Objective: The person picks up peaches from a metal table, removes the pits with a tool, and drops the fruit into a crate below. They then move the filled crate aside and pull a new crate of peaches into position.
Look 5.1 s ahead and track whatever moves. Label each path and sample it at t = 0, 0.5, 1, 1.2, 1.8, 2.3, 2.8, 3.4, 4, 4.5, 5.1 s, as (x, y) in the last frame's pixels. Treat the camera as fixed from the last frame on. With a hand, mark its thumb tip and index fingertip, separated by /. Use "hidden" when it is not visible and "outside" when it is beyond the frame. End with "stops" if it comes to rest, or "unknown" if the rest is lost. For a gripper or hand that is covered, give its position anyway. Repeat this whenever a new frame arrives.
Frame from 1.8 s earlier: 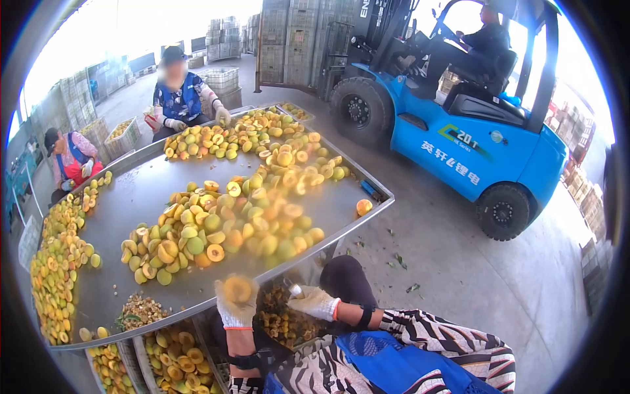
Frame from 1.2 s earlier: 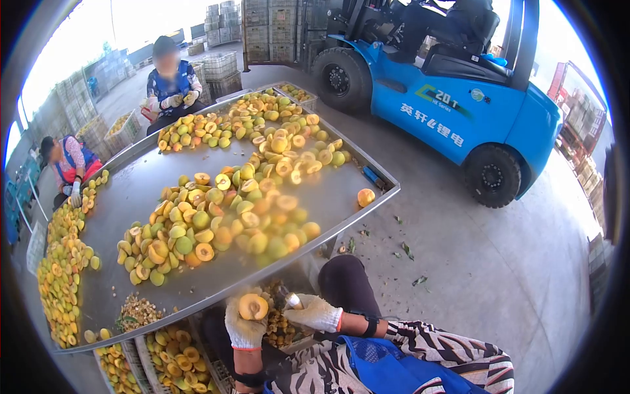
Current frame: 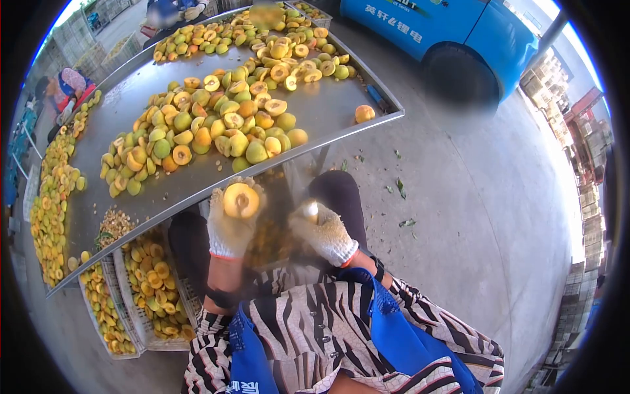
metal pitting tool with white collar: (311, 210) (256, 213) (255, 189) (246, 196) (245, 204) (257, 211) (249, 204) (253, 214) (271, 189) (274, 179) (269, 177)
orange-yellow peach half: (241, 201) (231, 210) (232, 201) (221, 201) (230, 198) (243, 202) (237, 197) (243, 203) hidden hidden hidden
yellow-green peach half: (237, 144) (237, 144) (237, 144) (237, 144) (237, 144) (237, 144) (237, 144) (237, 144) (237, 144) (244, 123) (198, 162)
left hand: (215, 189)/(239, 179) (208, 202)/(226, 188) (219, 200)/(223, 179) (198, 194)/(213, 180) (199, 180)/(227, 177) (215, 182)/(242, 186) (210, 176)/(233, 175) (223, 180)/(247, 187) (147, 239)/(138, 234) (248, 130)/(248, 112) (181, 163)/(186, 145)
right hand: (292, 223)/(293, 219) (255, 227)/(263, 218) (238, 201)/(240, 205) (231, 210)/(236, 210) (250, 216)/(251, 203) (263, 224)/(262, 214) (242, 222)/(245, 223) (254, 238)/(256, 237) (273, 207)/(271, 206) (268, 192)/(271, 191) (265, 193)/(267, 193)

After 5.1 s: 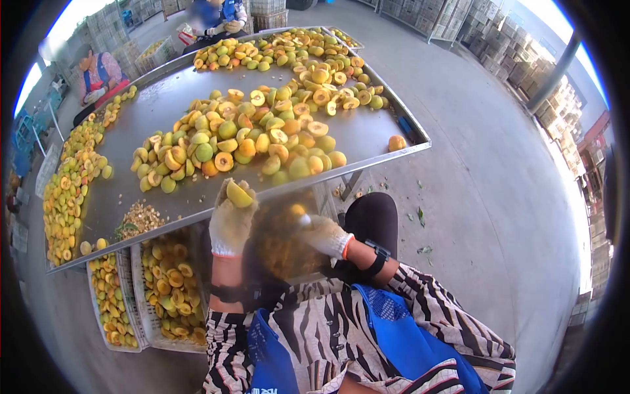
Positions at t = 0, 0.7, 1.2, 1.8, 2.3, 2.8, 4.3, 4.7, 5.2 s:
metal pitting tool with white collar: (304, 220) (290, 233) (293, 234) (290, 237) (291, 243) (294, 241) (287, 240) (287, 238) (282, 236)
yellow-green peach half: (239, 195) (265, 227) (273, 231) (270, 233) (276, 239) (278, 238) (276, 233) (275, 232) (274, 227)
left hand: (226, 200)/(231, 181) (245, 209)/(266, 207) (279, 224)/(281, 211) (253, 210)/(276, 212) (258, 212)/(283, 218) (260, 213)/(285, 218) (276, 211)/(286, 213) (275, 210)/(285, 213) (272, 211)/(277, 210)
right hand: (299, 235)/(300, 232) (289, 244)/(297, 237) (294, 246)/(299, 238) (292, 251)/(296, 241) (296, 257)/(296, 248) (306, 252)/(303, 244) (280, 255)/(278, 255) (284, 250)/(285, 247) (275, 246)/(275, 241)

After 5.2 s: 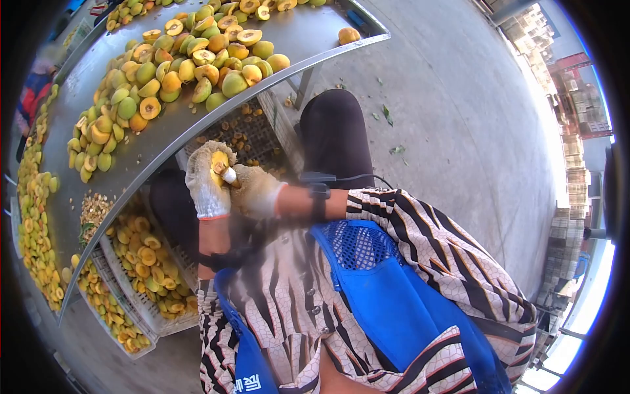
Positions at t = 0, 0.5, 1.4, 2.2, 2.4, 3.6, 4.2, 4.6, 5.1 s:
metal pitting tool with white collar: (228, 174) (235, 181) (242, 182) (253, 155) (253, 154) (236, 164) (243, 174) (238, 179) (246, 183)
yellow-green peach half: (202, 90) (202, 90) (202, 90) (181, 98) (163, 125) (219, 179) (215, 178) (221, 179) (229, 180)
left hand: (205, 150)/(212, 145) (215, 146)/(225, 150) (121, 246)/(120, 243) (187, 93)/(179, 93) (150, 118)/(165, 112) (196, 163)/(220, 150) (181, 163)/(213, 155) (186, 163)/(217, 156) (195, 160)/(227, 157)
right hand: (223, 189)/(223, 183) (232, 202)/(235, 202) (252, 200)/(253, 193) (245, 171)/(247, 165) (243, 171)/(248, 164) (232, 178)/(228, 155) (243, 191)/(247, 177) (241, 197)/(242, 184) (248, 201)/(249, 190)

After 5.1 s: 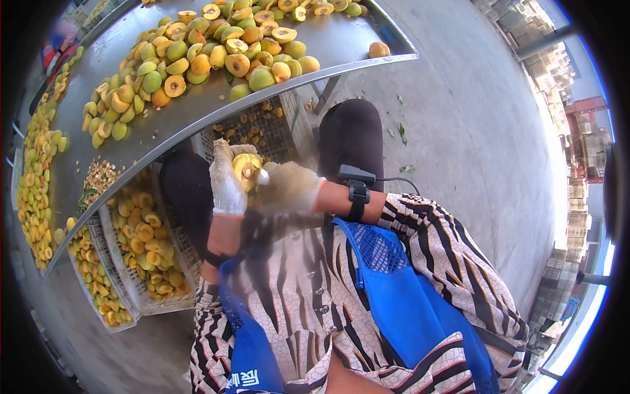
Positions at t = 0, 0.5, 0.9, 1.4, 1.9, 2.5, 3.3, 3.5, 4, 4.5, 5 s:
metal pitting tool with white collar: (261, 176) (253, 174) (251, 181) (258, 177) (255, 173) (265, 157) (267, 147) (254, 141) (238, 149) (254, 164) (254, 163)
yellow-green peach half: (246, 170) (241, 163) (243, 169) (250, 165) (187, 181) hidden hidden hidden hidden hidden hidden
yellow-green peach half: (240, 94) (240, 94) (240, 94) (240, 94) (240, 94) (240, 94) (187, 100) (187, 124) (224, 148) (238, 159) (236, 156)
left hand: (216, 144)/(247, 147) (220, 138)/(244, 140) (228, 147)/(251, 150) (232, 141)/(257, 145) (159, 167)/(177, 157) (232, 90)/(222, 78) (175, 90)/(182, 84) (163, 113)/(185, 104) (196, 130)/(221, 125) (213, 134)/(234, 136) (210, 126)/(238, 132)
right hand: (261, 194)/(262, 184) (251, 199)/(255, 198) (257, 203)/(253, 206) (269, 191)/(257, 200) (267, 192)/(266, 186) (269, 173)/(267, 167) (266, 161)/(269, 155) (249, 153)/(257, 146) (249, 160)/(249, 149) (262, 177)/(261, 164) (251, 184)/(253, 175)

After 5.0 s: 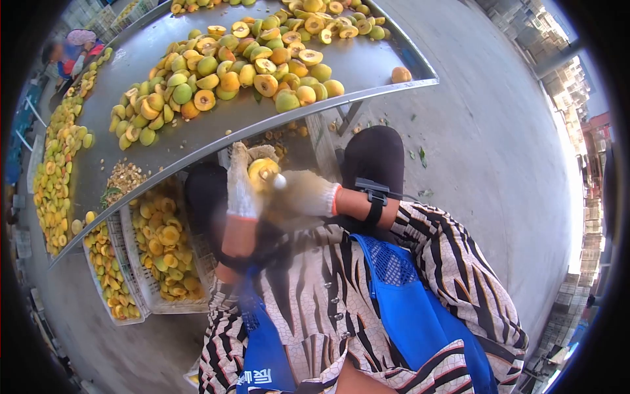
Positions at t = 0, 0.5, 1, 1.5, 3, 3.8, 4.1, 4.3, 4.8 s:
metal pitting tool with white collar: (279, 181) (275, 186) (286, 192) (282, 189) (255, 198) (235, 194) (207, 184) hidden hidden
yellow-green peach half: (263, 174) (264, 172) (279, 177) (272, 173) hidden hidden hidden hidden hidden
left hand: (240, 145)/(266, 152) (244, 147)/(262, 152) (265, 148)/(282, 157) (253, 146)/(278, 156) (170, 232)/(165, 227) (164, 230)/(157, 225) (153, 255)/(148, 252) (152, 281)/(148, 278) (124, 263)/(119, 266)
right hand: (275, 201)/(277, 193) (268, 204)/(268, 205) (282, 217)/(278, 213) (281, 211)/(281, 210) (247, 214)/(255, 212) (232, 209)/(238, 208) (203, 194)/(212, 190) (208, 194)/(211, 183) (182, 185)/(191, 178)

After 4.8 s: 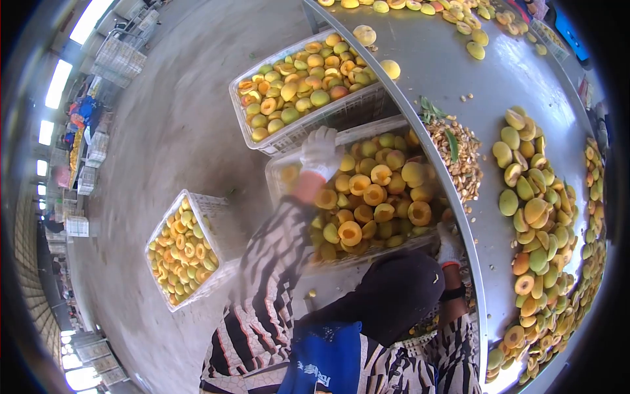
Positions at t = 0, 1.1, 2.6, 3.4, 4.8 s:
white plastic crate of peach halves: (362, 195) (370, 206) (362, 200) stops
left hand: (342, 146)/(334, 132) (352, 143)/(345, 139) (356, 223)/(353, 207) (333, 243)/(340, 225) (475, 298)/(481, 282)
right hand: (444, 226)/(449, 231) (442, 235)/(446, 236) (448, 278)/(449, 275) (420, 315)/(427, 301) (498, 384)/(498, 381)

